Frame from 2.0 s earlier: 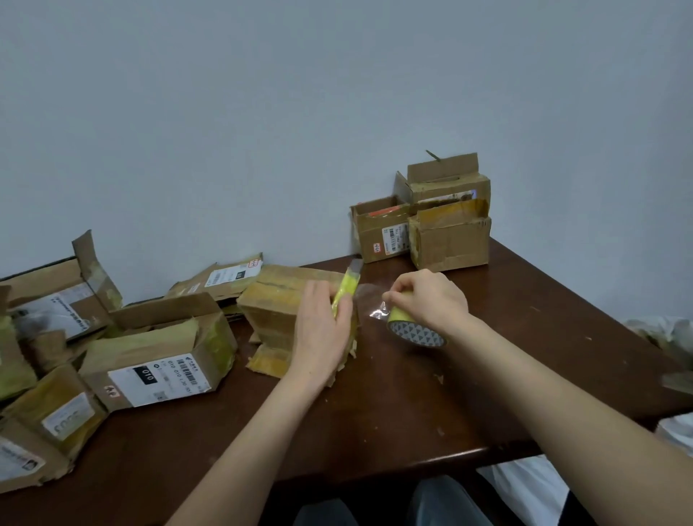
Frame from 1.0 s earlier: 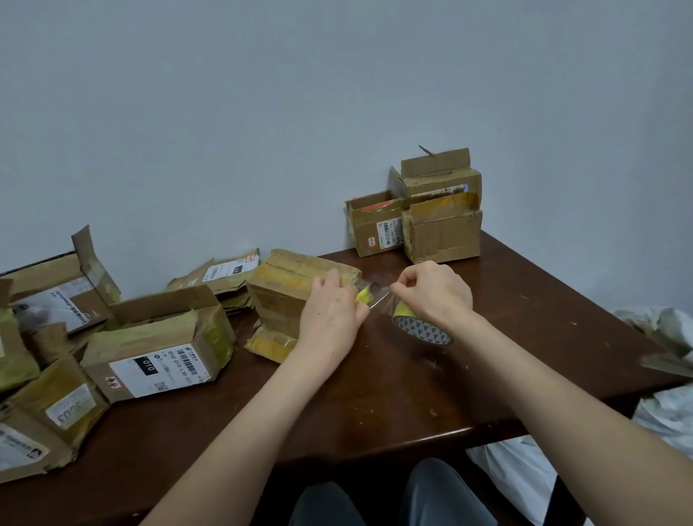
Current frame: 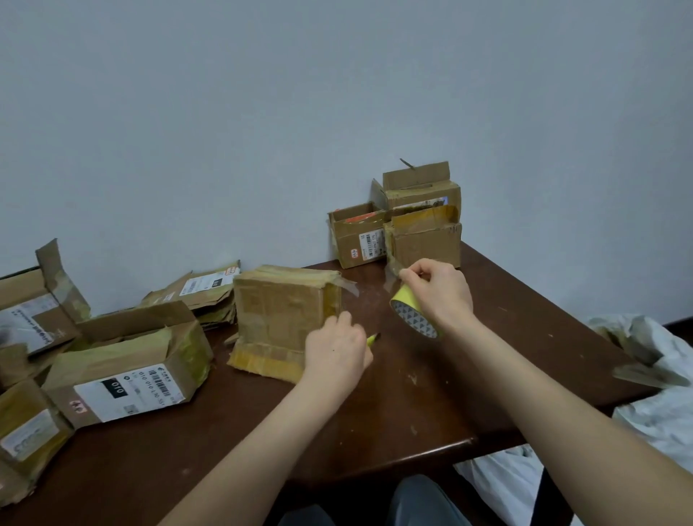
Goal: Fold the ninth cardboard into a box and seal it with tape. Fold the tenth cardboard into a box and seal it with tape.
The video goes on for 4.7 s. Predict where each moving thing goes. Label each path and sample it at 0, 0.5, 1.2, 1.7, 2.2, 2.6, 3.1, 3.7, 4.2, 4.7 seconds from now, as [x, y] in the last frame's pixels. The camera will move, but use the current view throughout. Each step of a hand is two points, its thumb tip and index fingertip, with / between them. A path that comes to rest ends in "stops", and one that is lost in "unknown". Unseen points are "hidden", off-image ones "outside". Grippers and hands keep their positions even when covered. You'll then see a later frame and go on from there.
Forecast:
cardboard box with yellowish tape and white label: [284, 319] [284, 319] [284, 319] [280, 324] [283, 298] [283, 300] [267, 234] [366, 247] stops
cardboard box with 'ody' print and 010 label: [195, 285] [195, 285] [195, 285] [195, 285] [195, 285] [195, 285] [195, 285] [195, 285] [204, 285] [215, 222]
yellow tape roll: [415, 311] [429, 308] [447, 300] [446, 310] stops
left hand: [367, 340]/[354, 333] [416, 275]/[415, 272] [347, 225]/[348, 230] [267, 275]/[253, 277] [227, 276]/[240, 279] [267, 275]/[234, 285] [232, 227]/[229, 243] [336, 278]/[335, 262] [181, 267]/[184, 254] [131, 240]/[101, 231]
right hand: [403, 265]/[403, 278] [424, 264]/[417, 275] [439, 301]/[441, 302] [293, 281]/[325, 265] [313, 263]/[323, 254] [296, 272]/[329, 263] [315, 223]/[323, 226] [357, 278]/[352, 263] [218, 275]/[233, 281] [246, 244]/[245, 236]

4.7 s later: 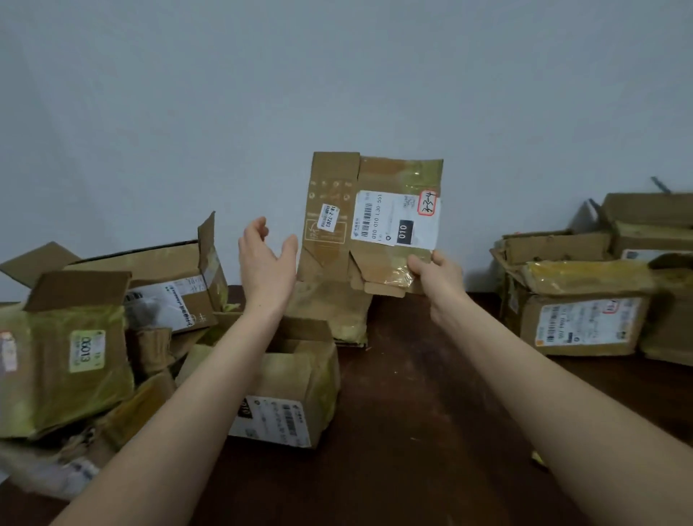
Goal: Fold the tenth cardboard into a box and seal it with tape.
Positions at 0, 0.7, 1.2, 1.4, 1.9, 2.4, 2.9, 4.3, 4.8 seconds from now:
cardboard box with 'ody' print and 010 label: [371, 220] [442, 411] [452, 413] [456, 404] [452, 403] [431, 397] [427, 397] [429, 400] [477, 329]
left hand: [289, 232]/[261, 214] [471, 436]/[384, 328] [455, 420]/[390, 314] [448, 389]/[399, 303] [444, 398]/[409, 316] [415, 391]/[384, 311] [397, 386]/[372, 360] [428, 377]/[417, 327] [397, 337]/[383, 292]
right hand: [410, 260]/[411, 249] [478, 467]/[536, 339] [483, 445]/[570, 340] [483, 437]/[572, 327] [483, 435]/[529, 319] [479, 434]/[505, 316] [470, 443]/[502, 318] [460, 399]/[465, 356] [546, 331]/[522, 352]

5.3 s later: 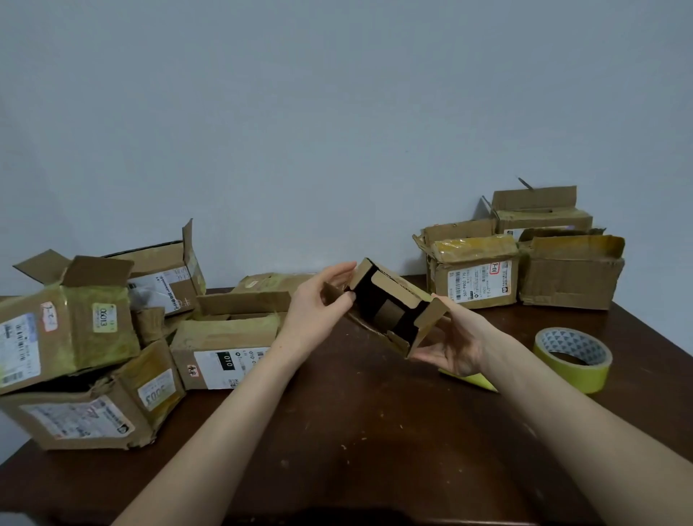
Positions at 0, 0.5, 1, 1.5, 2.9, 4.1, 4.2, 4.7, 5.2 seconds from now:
cardboard box with 'ody' print and 010 label: [394, 306] [389, 300] [383, 301] [377, 309] [363, 318] [370, 314] [370, 313] [380, 322] [371, 326]
left hand: [350, 294]/[357, 265] [350, 313]/[356, 268] [351, 283]/[324, 247] [351, 311]/[346, 297] [335, 265]/[333, 271] [342, 259]/[334, 265] [347, 254]/[336, 258] [359, 256]/[350, 270] [344, 273]/[360, 266]
right hand: [422, 299]/[408, 318] [423, 282]/[413, 301] [408, 290]/[426, 246] [391, 317]/[392, 263] [385, 306]/[379, 289] [382, 274]/[389, 298] [376, 273]/[381, 295] [388, 288]/[387, 297] [386, 293]/[381, 298]

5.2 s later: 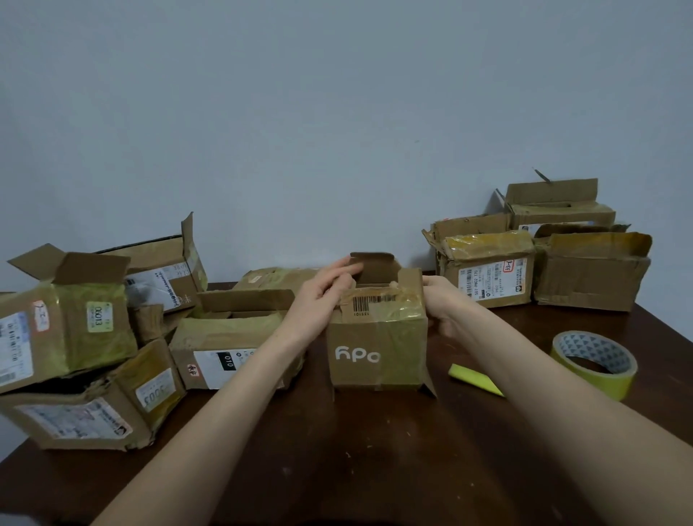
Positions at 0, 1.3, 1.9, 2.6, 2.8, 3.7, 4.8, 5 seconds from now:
cardboard box with 'ody' print and 010 label: [378, 328] [397, 346] [401, 345] [397, 352] stops
left hand: [350, 271]/[367, 263] [367, 317]/[367, 306] [381, 338]/[378, 307] [381, 311]/[368, 291] [376, 312]/[375, 302] [370, 316]/[368, 293] [383, 332]/[362, 305] [385, 344]/[362, 307]
right hand: [394, 292]/[389, 297] [414, 309]/[405, 308] [422, 297]/[412, 300] [423, 309]/[399, 295] [422, 309]/[402, 296] [415, 298]/[401, 304] [390, 324]/[398, 306] [390, 318]/[389, 292]

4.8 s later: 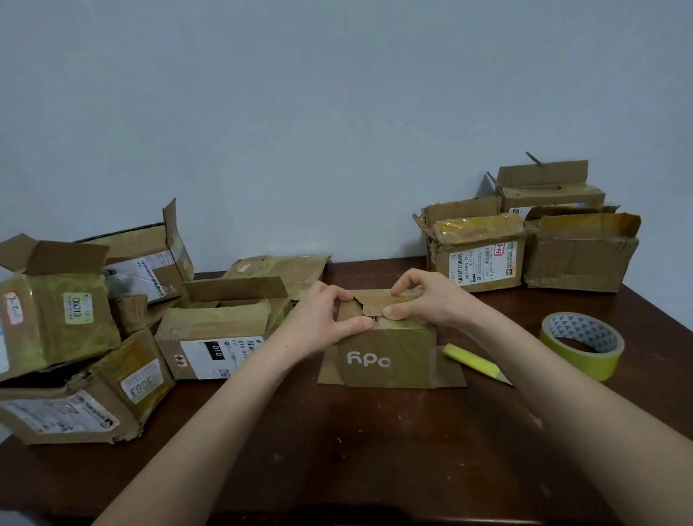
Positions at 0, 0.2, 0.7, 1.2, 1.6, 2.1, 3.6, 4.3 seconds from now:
cardboard box with 'ody' print and 010 label: [388, 341] [387, 341] [387, 345] [387, 343] [391, 346] [395, 354] [388, 347] [388, 347]
yellow tape roll: [580, 345] [580, 345] [580, 345] [580, 345] [580, 345] [588, 357] [385, 266] [393, 254]
left hand: [373, 318]/[351, 292] [375, 330]/[352, 293] [371, 316]/[356, 308] [363, 300]/[363, 285] [387, 322]/[382, 287] [390, 324]/[386, 293] [354, 237]/[359, 247] [356, 254]/[360, 263]
right hand: [380, 310]/[389, 292] [379, 303]/[379, 278] [392, 271]/[386, 299] [401, 300]/[390, 278] [403, 297]/[388, 296] [562, 326]/[551, 319] [376, 274]/[379, 240] [370, 258]/[375, 218]

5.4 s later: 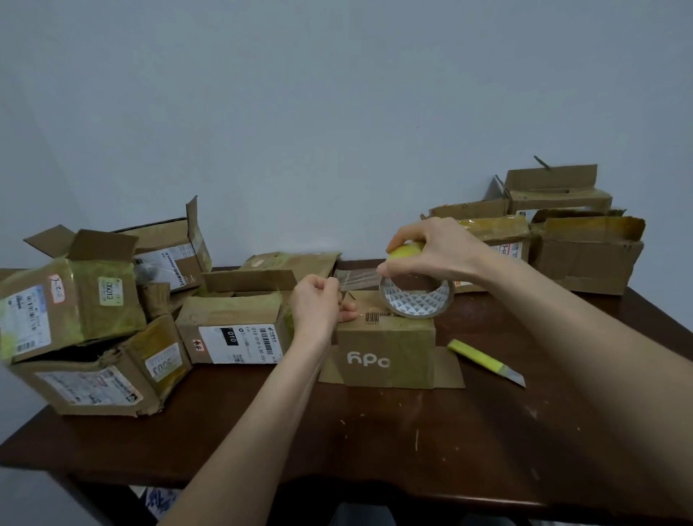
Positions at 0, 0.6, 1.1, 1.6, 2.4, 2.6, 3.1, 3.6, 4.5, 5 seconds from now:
cardboard box with 'ody' print and 010 label: [387, 341] [384, 344] [390, 344] [395, 339] [391, 324] [393, 325] [393, 324] [397, 302] [399, 295] [405, 300]
yellow tape roll: [415, 282] [389, 286] [393, 283] [471, 294] [465, 329] [465, 330] [468, 329] [503, 296] [517, 317] [508, 329]
yellow utility knife: [487, 362] [487, 362] [487, 362] [487, 362] [487, 362] [487, 362] [487, 362] [487, 362] [490, 372] [450, 240]
left hand: [330, 283]/[337, 288] [328, 317]/[334, 324] [395, 329]/[373, 273] [385, 327]/[376, 281] [355, 285]/[356, 298] [428, 304]/[402, 276] [433, 312]/[425, 275] [426, 289]/[423, 265] [480, 366]/[487, 352] [446, 240]/[439, 250]
right hand: [377, 266]/[386, 251] [356, 268]/[368, 252] [381, 267]/[385, 241] [436, 269]/[437, 264] [438, 301]/[430, 296] [437, 301]/[429, 296] [461, 294]/[454, 305] [473, 274]/[494, 288] [482, 282]/[482, 286] [471, 293]/[475, 301]

